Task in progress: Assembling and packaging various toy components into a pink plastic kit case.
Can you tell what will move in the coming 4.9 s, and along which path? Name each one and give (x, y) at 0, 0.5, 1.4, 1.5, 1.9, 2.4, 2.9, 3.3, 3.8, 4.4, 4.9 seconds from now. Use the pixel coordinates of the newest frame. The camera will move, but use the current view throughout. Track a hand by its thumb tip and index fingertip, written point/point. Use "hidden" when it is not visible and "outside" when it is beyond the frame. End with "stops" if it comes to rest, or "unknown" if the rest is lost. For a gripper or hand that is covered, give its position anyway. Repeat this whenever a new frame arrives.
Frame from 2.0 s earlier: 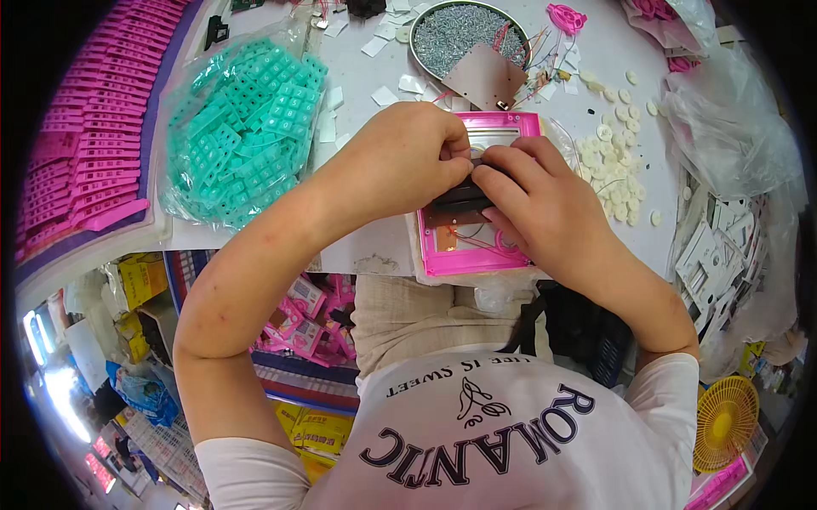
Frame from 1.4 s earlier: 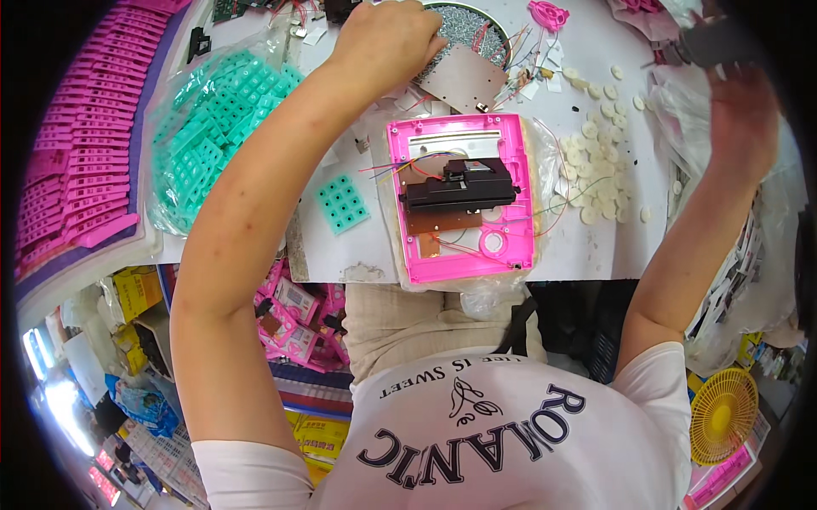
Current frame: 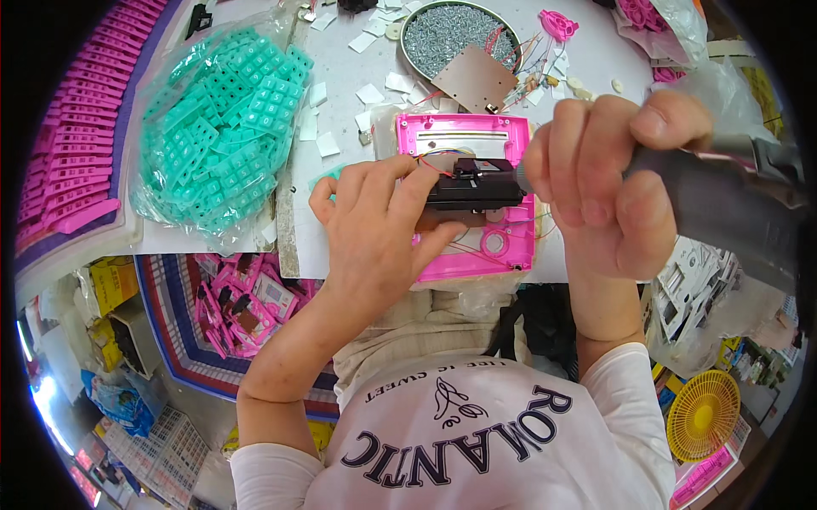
pink toy panel with circuit board: (470, 222) (475, 222) (477, 223) (474, 221) (474, 221) (471, 197) (471, 197) (471, 197) (475, 200) (463, 196) (463, 196)
black plastic mechanism: (470, 189) (471, 192) (474, 186) (476, 183) (471, 187) (473, 136) (471, 129) (467, 134) (465, 136) (473, 130) (473, 130)
grey electric screwdriver: (702, 204) (682, 191) (664, 161) (685, 154) (671, 163) outside outside outside outside outside (758, 188)
left hand: (447, 221)/(437, 179) (453, 219)/(447, 179) (453, 218)/(451, 181) (453, 218)/(451, 178) (451, 217)/(449, 174) (452, 183)/(412, 111) (424, 177)/(427, 144) (418, 166)/(434, 148) (419, 171)/(437, 140) (436, 31)/(429, 28) (492, 180)/(495, 171)
right hand: (651, 212)/(651, 114) (532, 180)/(552, 94) (494, 193)/(495, 99) (554, 181)/(533, 57) (519, 178)/(514, 66) (494, 159)/(484, 123) (479, 102)/(496, 126) (493, 171)/(486, 124) (497, 158)/(473, 119) unknown

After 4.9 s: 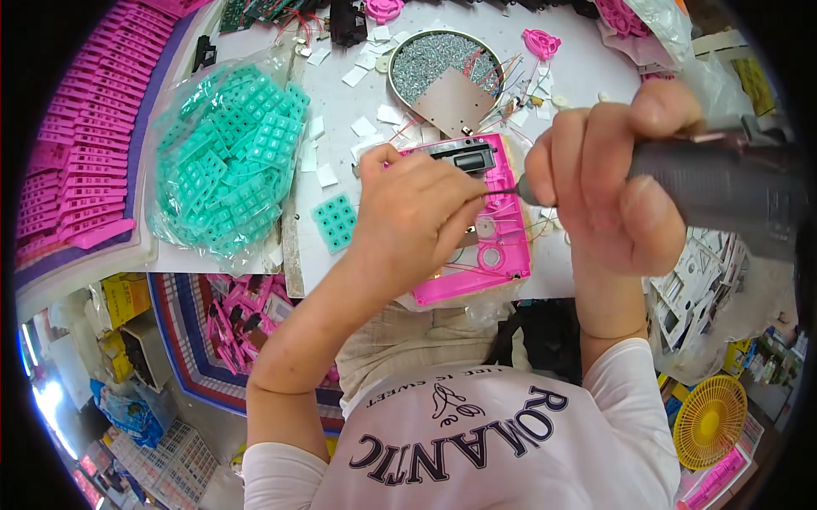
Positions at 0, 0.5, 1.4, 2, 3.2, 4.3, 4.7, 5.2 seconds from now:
pink toy panel with circuit board: (479, 227) (476, 225) (486, 244) hidden hidden hidden hidden hidden
black plastic mechanism: (460, 157) (471, 159) (467, 209) hidden hidden hidden hidden hidden
grey electric screwdriver: (702, 189) (703, 162) (669, 56) (664, 28) stops
brown circuit board with red wires: (453, 102) (453, 102) (453, 102) (448, 107) hidden (257, 44) stops
round pink plastic knob: (541, 43) (541, 43) (541, 43) (541, 43) (541, 43) (478, 226) (488, 228) (475, 235)
left hand: (474, 203)/(476, 196) (477, 186)/(474, 161) (443, 228)/(442, 200) (236, 380)/(220, 360) (298, 75)/(237, 43) (451, 305)/(466, 257) (446, 322)/(472, 263) unknown
right hand: (640, 226)/(649, 108) (611, 163)/(620, 79) (678, 17)/outside (484, 121)/(489, 94) (561, 20)/(562, 11) (490, 219)/(491, 201) (497, 218)/(500, 199) (503, 228)/(502, 213)

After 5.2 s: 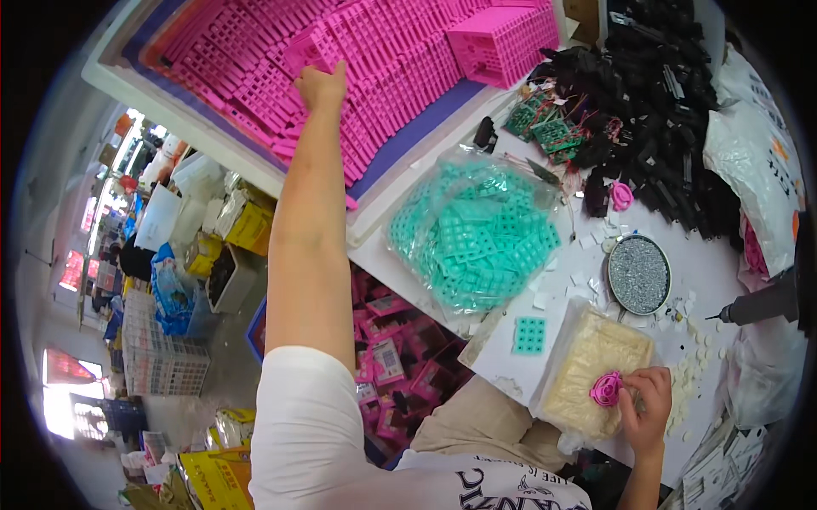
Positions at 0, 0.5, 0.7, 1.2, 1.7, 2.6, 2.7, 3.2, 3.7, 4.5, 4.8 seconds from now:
pink toy panel with keypad holes: (317, 54) (409, 151) (467, 224) (552, 361) (617, 399) (635, 371) (628, 374) (620, 378) (615, 379) (618, 372) (613, 358)
white printed faceplate: hidden hidden hidden hidden (653, 475) (587, 368) (582, 366) (571, 379) (566, 382) (574, 374) (569, 357)
left hand: (343, 64)/(314, 70) (317, 74)/(308, 70) (401, 217)/(418, 201) (528, 335)/(538, 304) (597, 334)/(618, 356) (558, 390)/(560, 293) (566, 403)/(573, 308) (564, 421)/(557, 315) (552, 418)/(560, 326) (564, 406)/(567, 325) (565, 392)/(556, 309)
right hand: (623, 394)/(629, 383) (671, 428)/(674, 425) (747, 432)/(751, 424) unknown

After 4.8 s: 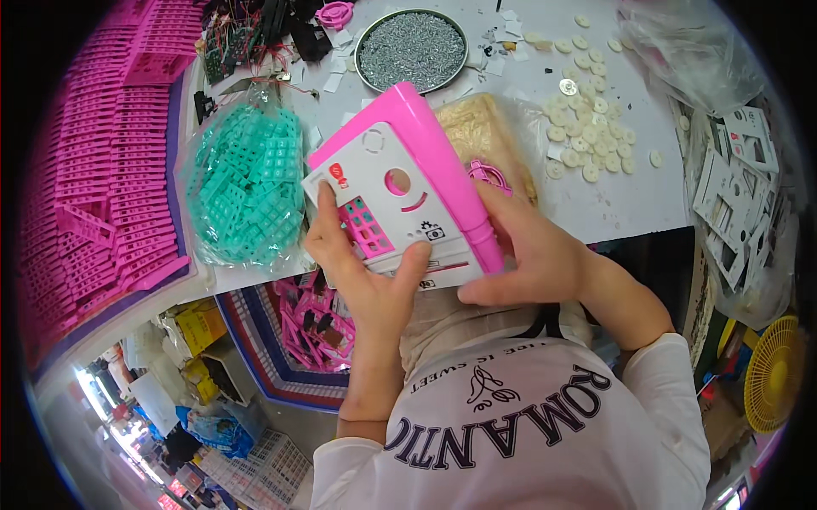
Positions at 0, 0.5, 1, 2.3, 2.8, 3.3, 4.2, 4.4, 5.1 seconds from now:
pink toy panel with keypad holes: (434, 166) (417, 172) (423, 176) (452, 186) (436, 101) (465, 178) (456, 177) stops
white printed faceplate: (389, 210) (373, 217) (377, 222) (439, 204) (437, 138) hidden hidden hidden hidden
left hand: (427, 243)/(322, 189) (410, 249)/(303, 197) (317, 234)/(294, 199) (305, 161)/(360, 178) (369, 188)/(374, 179) (399, 231)/(417, 208) (469, 241)/(476, 192) (469, 239)/(478, 203) (491, 257)/(498, 245)
right hand: (459, 276)/(434, 193) (455, 309)/(420, 207) (454, 302)/(424, 217) (503, 275)/(491, 210) (512, 191)/(483, 148) (533, 145)/(492, 105) (567, 179)/(559, 164) (560, 171)/(560, 161) (533, 126)/(518, 108)

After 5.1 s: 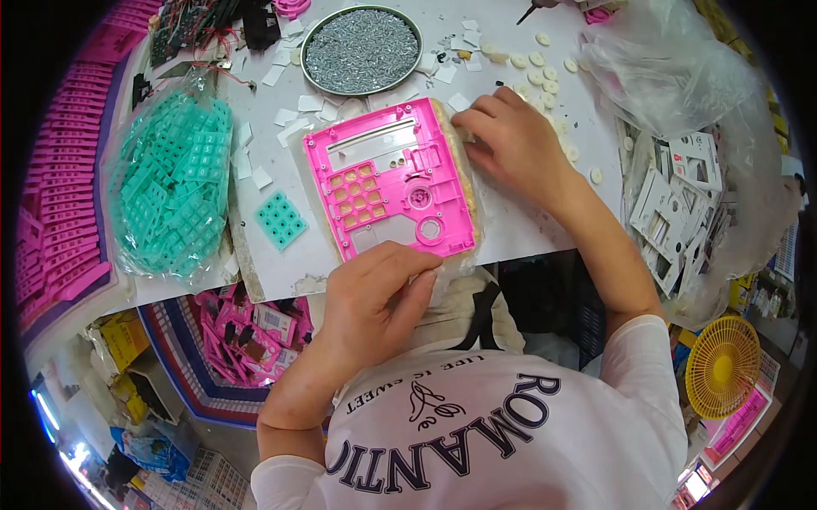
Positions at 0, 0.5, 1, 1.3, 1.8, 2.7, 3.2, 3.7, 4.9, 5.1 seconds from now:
grey electric screwdriver: (541, 5) (541, 5) (541, 5) (541, 5) (541, 5) (518, 222) (577, 186) (561, 192) hidden hidden
pink toy panel with keypad holes: (389, 187) (389, 187) (389, 187) (389, 187) (389, 187) (389, 187) (396, 186) (387, 182) (371, 194) (371, 194)
small white plastic gear: hidden (448, 265) (417, 199) stops
teal rubber keypad: (281, 221) (281, 221) (281, 221) (281, 221) (281, 221) (281, 221) (281, 221) (281, 221) (299, 257) (316, 266)
left hand: (426, 272)/(434, 260) (431, 275)/(435, 273) (371, 250)/(363, 235) (364, 225)/(359, 216) (350, 54)/(337, 57) (417, 238)/(417, 232) (425, 236)/(416, 203) (428, 224)/(415, 196) (256, 243)/(289, 237) (278, 249)/(317, 247)
right hand: (475, 138)/(462, 119) (454, 277)/(435, 251) (432, 190)/(430, 180) (429, 187)/(430, 175) (432, 191)/(435, 170) (569, 312)/(541, 196) (479, 216)/(475, 148) (421, 224)/(432, 186) (414, 243)/(389, 234) (380, 261)/(352, 265)

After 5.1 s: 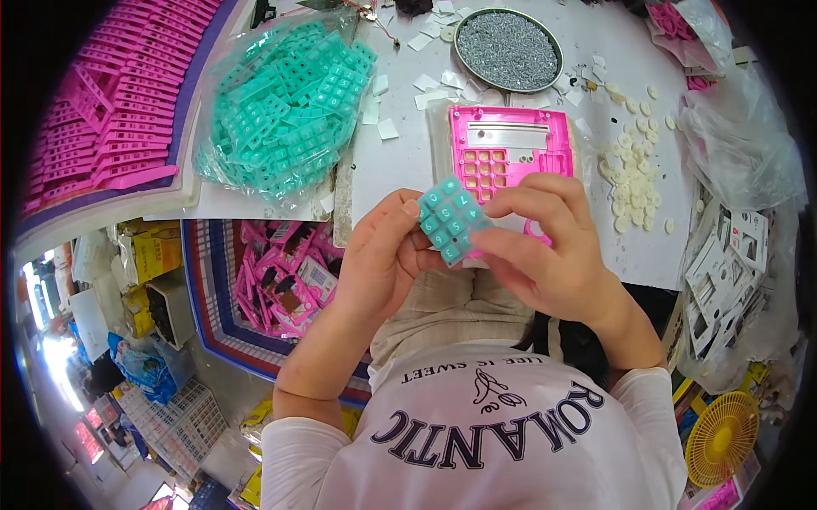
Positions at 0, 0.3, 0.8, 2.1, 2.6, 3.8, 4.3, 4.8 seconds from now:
teal rubber keypad: (452, 221) (486, 268) (483, 174) (494, 164) (494, 164) (494, 164) (494, 164) hidden
green and brown circuit board with multicoloured wires: hidden hidden hidden outside outside (415, 213) (440, 254) (411, 273)
left hand: (403, 196)/(437, 208) (431, 225)/(449, 237) (402, 216)/(415, 218) (308, 15)/(317, 7) outside (403, 228)/(408, 187) (418, 253)/(423, 256) (378, 284)/(373, 260)
right hand: (495, 238)/(484, 231) (505, 263)/(498, 242) (487, 166)/(484, 141) (473, 258)/(460, 195) (506, 236)/(494, 189) (474, 196)/(470, 188) (537, 186)/(513, 207) (490, 205)/(479, 180)

